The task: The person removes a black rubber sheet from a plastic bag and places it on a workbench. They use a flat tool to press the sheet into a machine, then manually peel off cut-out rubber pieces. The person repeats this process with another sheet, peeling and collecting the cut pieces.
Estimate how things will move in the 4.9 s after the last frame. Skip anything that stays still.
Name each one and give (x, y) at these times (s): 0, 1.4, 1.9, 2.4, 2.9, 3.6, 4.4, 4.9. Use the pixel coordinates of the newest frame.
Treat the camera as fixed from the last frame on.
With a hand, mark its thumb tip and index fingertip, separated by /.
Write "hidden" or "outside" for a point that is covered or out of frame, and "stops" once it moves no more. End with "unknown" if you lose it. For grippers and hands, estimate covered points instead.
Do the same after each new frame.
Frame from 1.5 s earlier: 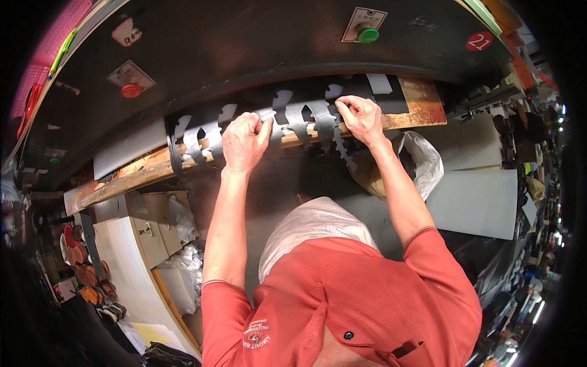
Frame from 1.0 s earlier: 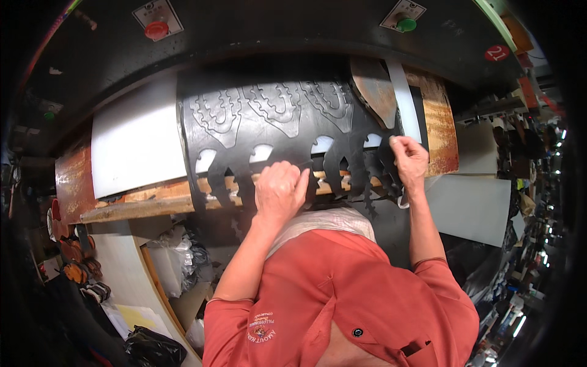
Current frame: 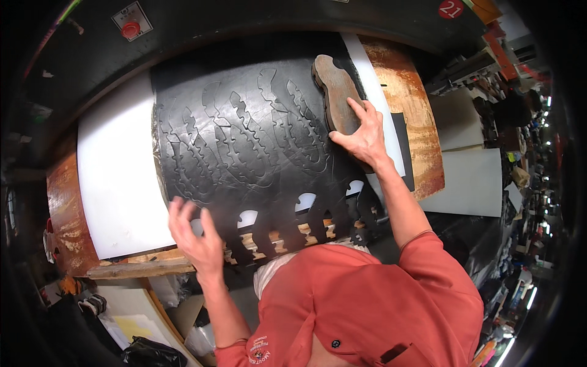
black rubber sheet: (261, 151) (243, 162) (246, 180) (247, 182) (247, 182) (247, 182) (247, 182) (260, 188)
sole-shaped metal cutting die: (338, 94) (402, 135) stops
bunch of cut black rubber pieces: hidden (177, 148) (183, 151) (188, 149) (181, 150) (260, 84) (269, 118) (235, 150)
left hand: (205, 215)/(195, 210) (175, 186)/(183, 177) (172, 187)/(176, 181) (219, 173)/(201, 160) (195, 185)/(201, 177) (159, 195)/(171, 190) (224, 208)/(206, 187) (224, 179)/(228, 174)
right hand: (336, 135)/(352, 101) (204, 201)/(195, 174) (205, 182)/(205, 163) (215, 158)/(209, 168) (202, 174)/(204, 159) (297, 67)/(293, 76) (280, 150)/(280, 146) (257, 182)/(254, 172)

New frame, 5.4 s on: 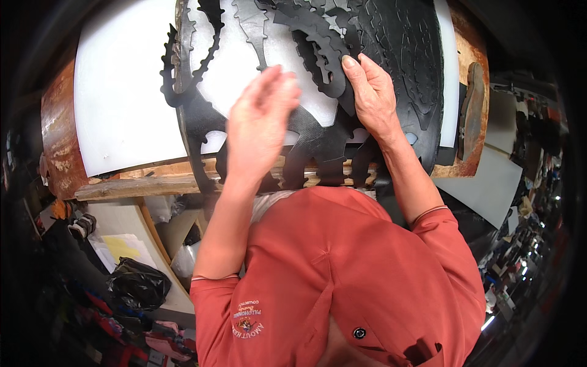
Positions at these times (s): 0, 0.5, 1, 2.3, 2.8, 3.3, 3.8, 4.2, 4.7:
bunch of cut black rubber pieces: (321, 46) (319, 44) (303, 43) (376, 58) (372, 56) (387, 58) (380, 61) (369, 45) (497, 70)
U-shaped notched rubber scrap: hidden hidden (284, 58) (242, 36) stops
left hand: (289, 80)/(273, 66) (320, 83)/(320, 71) (297, 79)/(310, 71) (344, 91)/(323, 77) (350, 74)/(353, 68) (396, 100)/(376, 72) (363, 82)/(361, 81) (355, 80)/(363, 81) (273, 56)/(281, 52)
right hand: (342, 61)/(340, 76) (353, 54)/(333, 64) (298, 73)/(315, 63) (378, 92)/(384, 88) (369, 92)/(380, 85) (396, 79)/(382, 77) (401, 66)/(403, 73) (369, 77)/(384, 82) (515, 88)/(504, 87)

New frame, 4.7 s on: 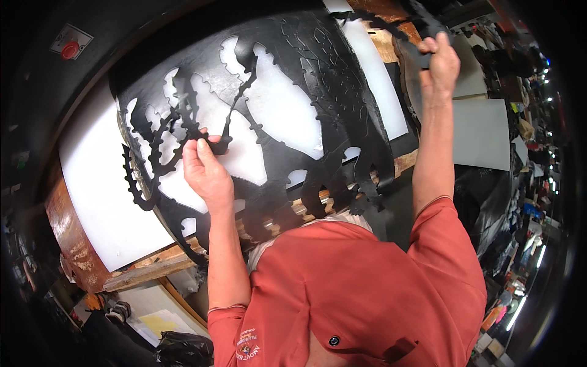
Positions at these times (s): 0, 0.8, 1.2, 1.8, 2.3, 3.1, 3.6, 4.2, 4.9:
bunch of cut black rubber pieces: (413, 28) (323, 69) (322, 66) (320, 62) (340, 50) (330, 56) (351, 33) (444, 30) hidden
left hand: (202, 141)/(208, 134) (325, 119)/(311, 114) (312, 101)/(322, 98) (308, 99)/(299, 98) (315, 107)/(295, 91) (329, 94)/(332, 90) (327, 97)/(329, 94) (324, 99)/(324, 94) (391, 127)/(387, 98)
right hand: (440, 32)/(429, 40) (340, 104)/(348, 97) (330, 107)/(344, 102) (334, 104)/(345, 98) (354, 82)/(350, 89) (332, 91)/(353, 90) (380, 47)/(375, 58) (472, 7)/(467, 11) unknown

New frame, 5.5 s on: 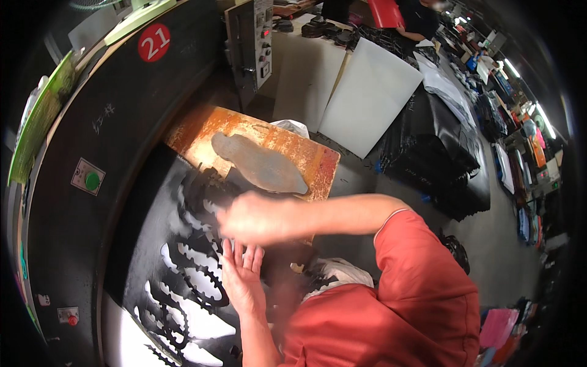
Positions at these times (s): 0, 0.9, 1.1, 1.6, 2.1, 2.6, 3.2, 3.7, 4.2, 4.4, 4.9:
bunch of cut black rubber pieces: hidden (228, 318) (227, 320) (222, 321) (239, 294) (237, 332) outside outside hidden hidden outside
left hand: (220, 256)/(228, 236) (222, 327)/(227, 308) (221, 337)/(225, 319) (213, 340)/(220, 323) (241, 304)/(264, 287) (232, 345)/(242, 326) outside outside unknown
right hand: (229, 227)/(233, 218) (252, 293)/(254, 289) (248, 262)/(250, 256) (257, 267)/(238, 248) (265, 216)/(246, 201) (243, 289)/(202, 281) (198, 279)/(188, 276) (200, 264)/(194, 264) (201, 264)/(196, 263) (204, 268)/(200, 268) (209, 275)/(200, 275)

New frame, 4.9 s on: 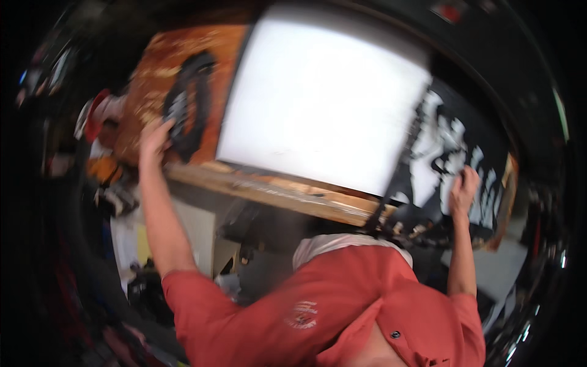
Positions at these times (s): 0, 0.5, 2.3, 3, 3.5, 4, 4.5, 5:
black rubber sheet: (449, 165) (443, 167) (425, 145) (425, 147) (431, 156) (443, 158) (442, 170) (442, 170)
sole-shaped metal cutting die: (506, 208) (506, 208) (507, 199) (507, 196) (504, 180) (462, 135) (452, 124) (447, 124)
left hand: (168, 122)/(168, 123) (363, 103)/(353, 93) (362, 112)/(353, 116) (368, 101)/(359, 101) (378, 115)/(370, 105) (403, 127)/(403, 112) (411, 104)/(405, 88) (404, 88)/(407, 70)
right hand: (460, 177)/(462, 170) (455, 174)/(459, 170) (492, 210)/(501, 212) (491, 207)/(502, 199) (485, 211)/(498, 188) (458, 181)/(468, 145) (472, 145)/(473, 118) (452, 165)/(468, 136)

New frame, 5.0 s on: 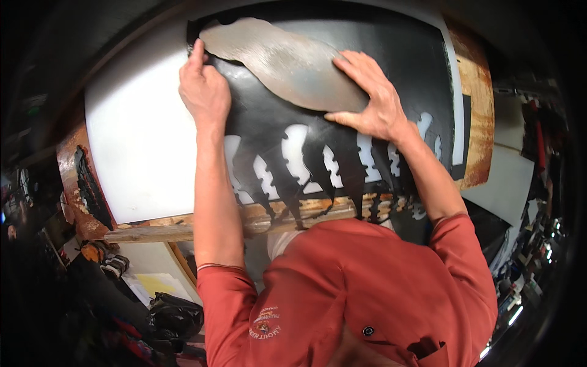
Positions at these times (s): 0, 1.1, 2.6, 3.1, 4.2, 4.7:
black rubber sheet: (326, 119) (326, 119) (334, 138) (338, 135) (337, 128) (339, 103)
sole-shaped metal cutting die: (284, 66) (285, 69) (342, 116) (342, 116) (342, 116) (287, 57)
white plastic cutting board: (261, 115) (261, 115) (269, 129) (283, 136) (273, 122) (281, 104)
worn wooden sliding tray: (271, 216) (271, 216) (290, 191) (306, 187) (294, 194) (285, 209)
left hand: (204, 67)/(201, 42) (200, 62)/(192, 42) (289, 187)/(281, 190) (284, 180)/(272, 183) (283, 202)/(274, 199) (234, 124)/(216, 103)
right hand: (334, 111)/(337, 60) (355, 107)/(360, 47) (465, 100)/(461, 100) (404, 161)/(404, 168) (373, 146)/(385, 134) (307, 110)/(295, 57)

